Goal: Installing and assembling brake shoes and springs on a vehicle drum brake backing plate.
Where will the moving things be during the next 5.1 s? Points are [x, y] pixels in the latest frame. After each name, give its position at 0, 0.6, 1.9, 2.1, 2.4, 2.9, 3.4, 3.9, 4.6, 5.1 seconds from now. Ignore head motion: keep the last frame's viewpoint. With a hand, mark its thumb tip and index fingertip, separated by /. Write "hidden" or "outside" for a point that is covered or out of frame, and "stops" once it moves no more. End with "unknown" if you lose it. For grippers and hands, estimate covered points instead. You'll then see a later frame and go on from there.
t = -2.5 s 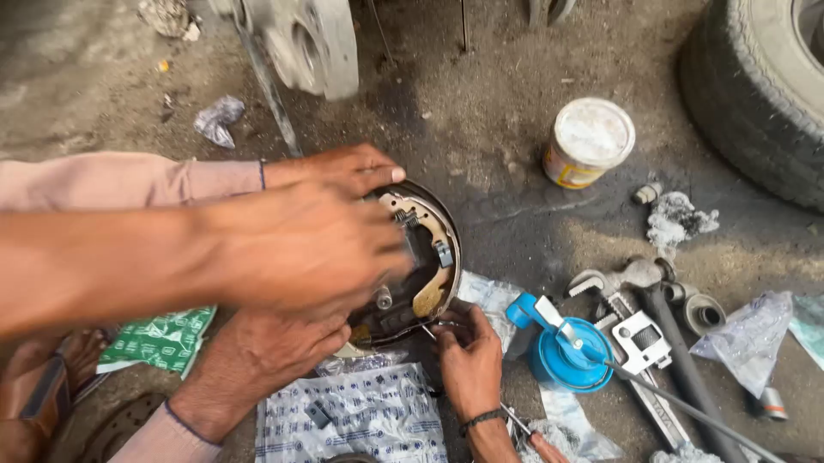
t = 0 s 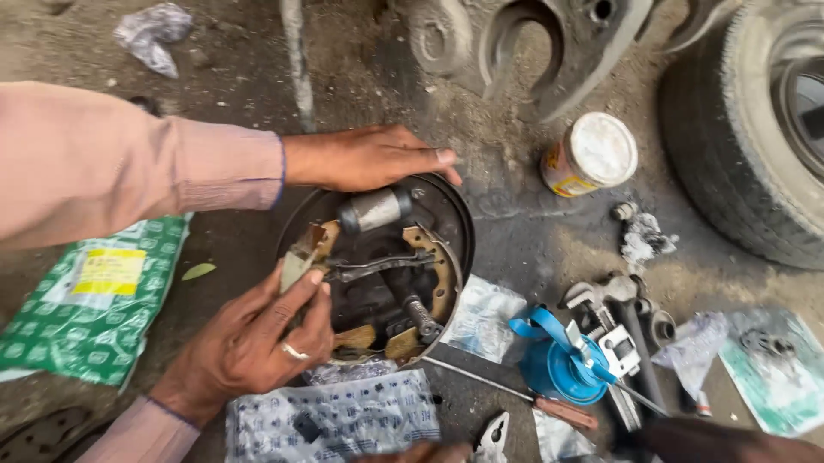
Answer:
pair of brake shoes joined by strut and spring: [380, 277] [359, 311] [426, 394] [432, 450] outside outside outside outside [435, 408] [399, 317]
left hand: [322, 312]/[312, 308] [293, 322]/[258, 283] [335, 416]/[342, 365] outside/[356, 409] outside/[371, 425] outside/[367, 419] outside/[366, 445] outside outside/[352, 399] [343, 364]/[333, 308]
right hand: [674, 405]/[653, 356] [428, 297]/[449, 266] [533, 370]/[525, 336] [527, 458]/[514, 401] outside/[514, 452] outside/[545, 445] outside outside/[536, 439] [502, 390]/[504, 338] [457, 287]/[451, 247]

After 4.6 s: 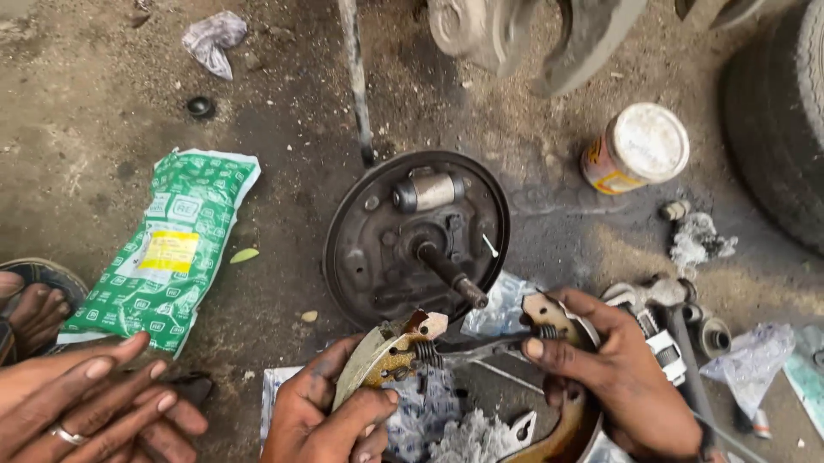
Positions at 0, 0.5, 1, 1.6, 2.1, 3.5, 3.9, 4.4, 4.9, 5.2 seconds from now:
pair of brake shoes joined by strut and spring: [470, 360] [438, 272] [427, 249] [422, 233] [430, 221] [443, 206] [431, 208] [419, 241] [443, 225] [441, 224]
left hand: [387, 398]/[391, 346] [386, 306]/[377, 262] [387, 287]/[377, 258] [372, 262]/[363, 241] [387, 240]/[360, 216] [411, 219]/[383, 172] [406, 235]/[367, 177] [452, 191]/[466, 141] [469, 188]/[461, 158] [466, 183]/[458, 154]
right hand: [536, 346]/[539, 303] [495, 246]/[489, 211] [473, 235]/[472, 191] [460, 220]/[470, 175] [469, 209]/[489, 166] [475, 198]/[500, 164] [464, 203]/[492, 166] [483, 189]/[485, 174] [491, 187]/[497, 174] [484, 189]/[491, 185]

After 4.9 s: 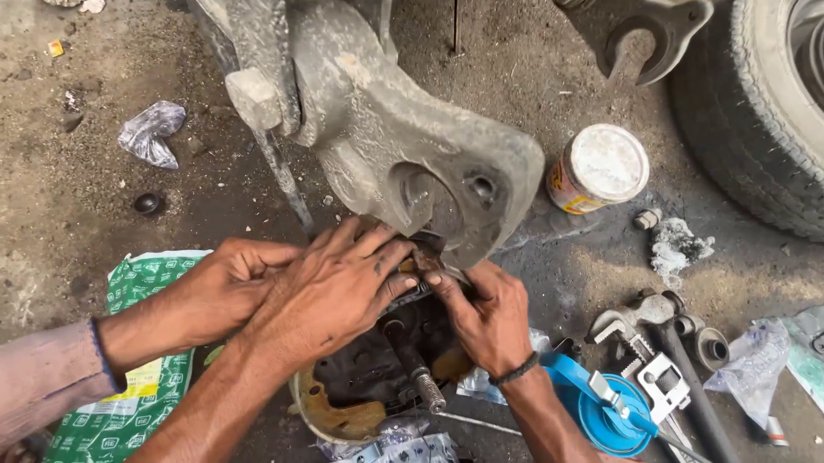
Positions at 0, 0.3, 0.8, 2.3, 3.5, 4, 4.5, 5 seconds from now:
pair of brake shoes joined by strut and spring: [393, 328] [393, 324] [409, 339] [365, 323] [365, 331] [375, 375] outside outside
left hand: [411, 289]/[402, 249] [407, 282]/[398, 246] [399, 300]/[373, 241] [301, 326]/[304, 322] [274, 318]/[304, 324] [271, 359]/[315, 373] [369, 457]/outside outside
right hand: [436, 277]/[442, 257] [431, 275]/[440, 264] [450, 283]/[464, 279] [417, 271]/[444, 251] [416, 271]/[443, 252] [440, 322]/[445, 281] outside outside

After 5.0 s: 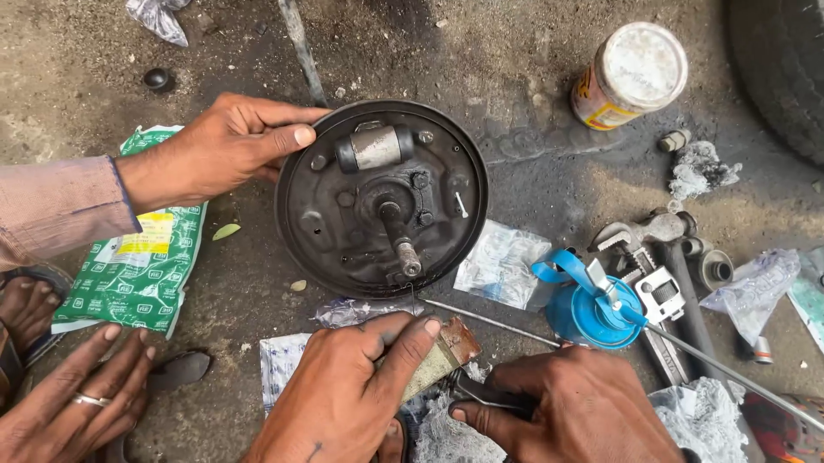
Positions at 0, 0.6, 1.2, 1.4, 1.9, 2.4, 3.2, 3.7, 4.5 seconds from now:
pair of brake shoes joined by strut and spring: [444, 373] [447, 382] [455, 390] [452, 395] [465, 400] [457, 416] [441, 422] [473, 425] [389, 436]
left hand: [424, 329]/[418, 352] [420, 332]/[438, 371] [425, 353]/[434, 371] [423, 351]/[436, 361] [447, 361]/[446, 380] [449, 362]/[443, 412] [416, 373]/[430, 409] [413, 379]/[442, 413] [367, 434]/[392, 410]
right hand: [468, 426]/[495, 406] [486, 429]/[516, 413] [468, 438]/[473, 362] [467, 441]/[493, 406] [486, 436]/[500, 375] [485, 442]/[502, 393] [472, 443]/[478, 391] [552, 451]/[554, 403] [409, 348]/[426, 337]

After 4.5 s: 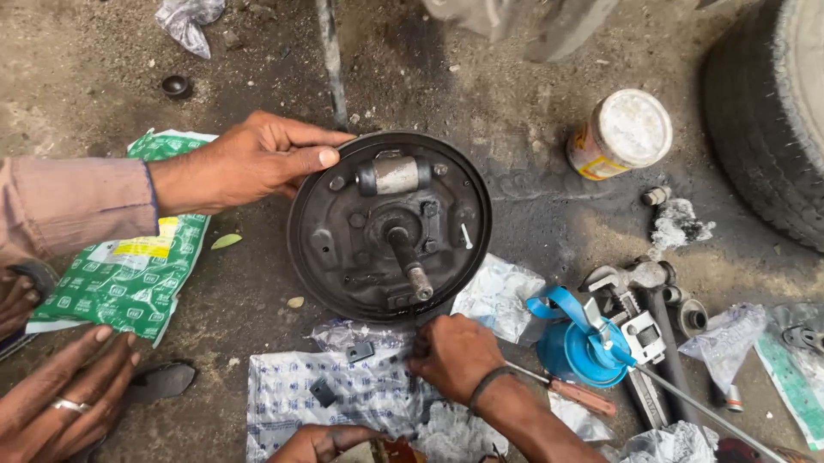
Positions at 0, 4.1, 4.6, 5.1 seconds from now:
pair of brake shoes joined by strut and spring: [380, 453] [449, 359] [454, 366] [457, 362]
small thin return spring: [417, 360] hidden hidden [542, 435]
left hand: [360, 448]/[384, 428] [400, 346]/[403, 372] [400, 344]/[405, 373] [404, 337]/[416, 365]

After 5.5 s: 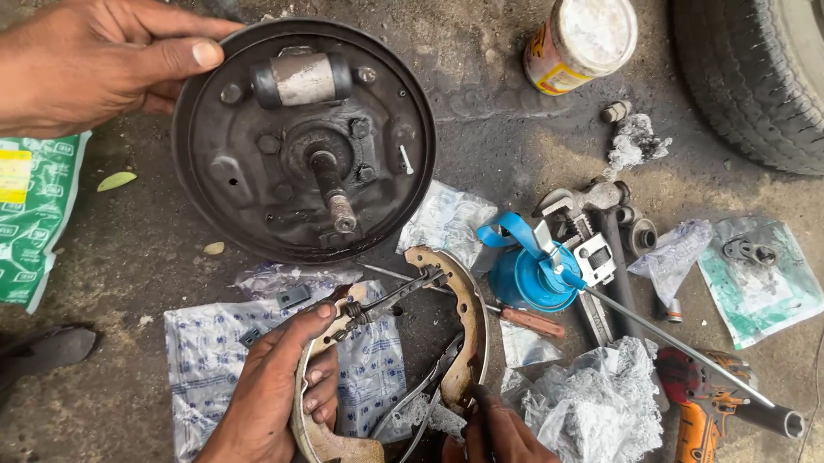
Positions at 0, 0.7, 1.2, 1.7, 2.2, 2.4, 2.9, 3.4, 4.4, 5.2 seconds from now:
pair of brake shoes joined by strut and spring: [393, 328] [382, 332] [384, 334] [383, 322] [289, 203] [287, 182] [285, 166] [287, 156] [300, 138] [301, 149]
small thin return spring: [469, 392] hidden hidden hidden [250, 318] [255, 271] [248, 262] [251, 256] [268, 238] [285, 233]
left hand: [324, 305]/[337, 339] [318, 300]/[326, 323] [317, 299]/[323, 325] [308, 301]/[323, 320] [120, 196]/[199, 192] [161, 170]/[212, 160] [172, 146]/[202, 146] [163, 123]/[199, 137] [214, 170]/[172, 133] [347, 87]/[348, 34]
right hand: [470, 417]/[479, 379] [387, 454]/[359, 418] [378, 446]/[355, 421] [452, 333]/[480, 286] [414, 214]/[430, 143] [395, 187]/[413, 126] [387, 159]/[399, 115] [387, 155]/[399, 112] [381, 81]/[379, 63] [386, 74]/[389, 64]

